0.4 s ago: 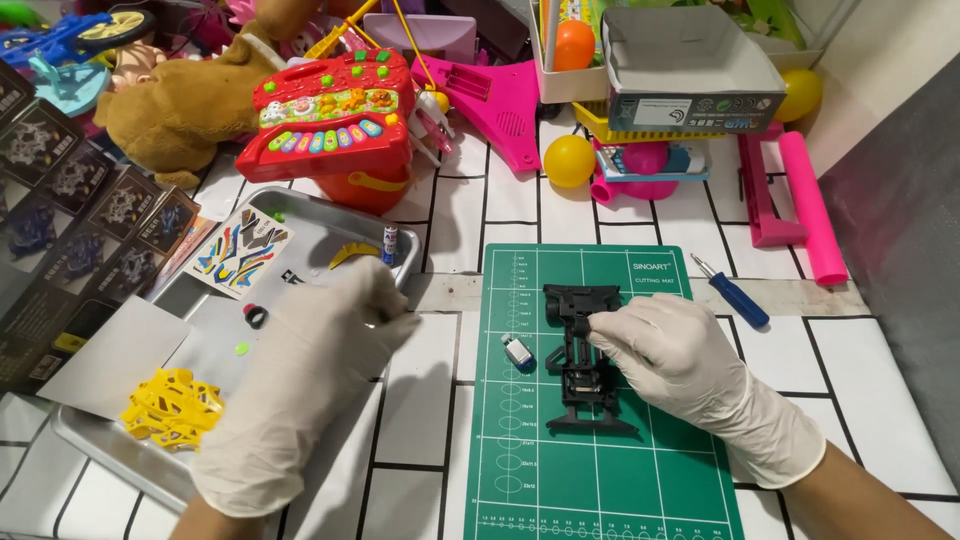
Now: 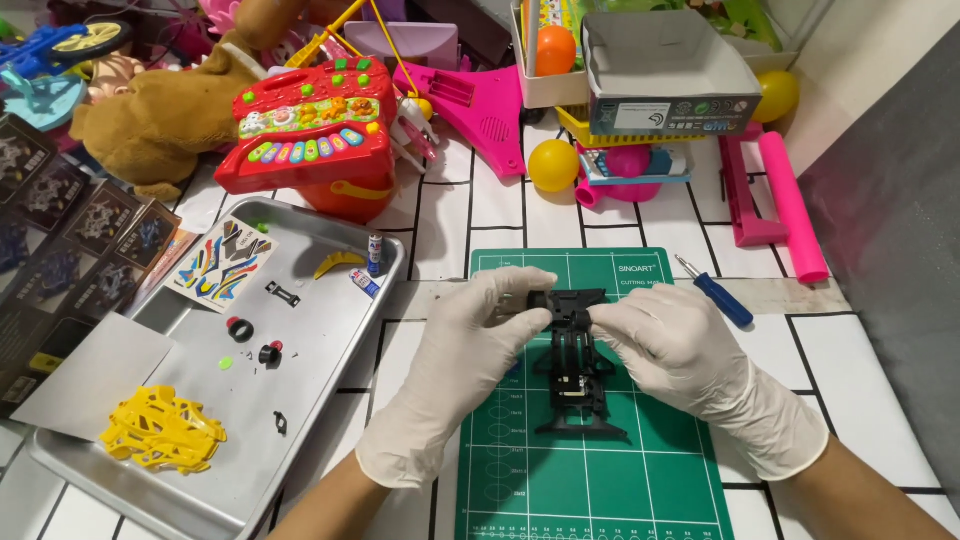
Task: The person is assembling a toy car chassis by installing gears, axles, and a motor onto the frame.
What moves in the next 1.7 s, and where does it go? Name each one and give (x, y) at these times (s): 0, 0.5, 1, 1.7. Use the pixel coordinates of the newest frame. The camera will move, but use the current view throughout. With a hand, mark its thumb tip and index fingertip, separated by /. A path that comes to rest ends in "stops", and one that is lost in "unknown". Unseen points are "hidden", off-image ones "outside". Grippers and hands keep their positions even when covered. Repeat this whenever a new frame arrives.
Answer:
small black wheel: (537, 301) (568, 331) (567, 335) (563, 349)
left hand: (546, 318)/(548, 276) (575, 345)/(569, 303) (571, 349)/(564, 303) (559, 368)/(555, 330)
right hand: (595, 316)/(581, 317) (590, 323)/(576, 325) (585, 329)/(574, 334) (581, 356)/(579, 349)

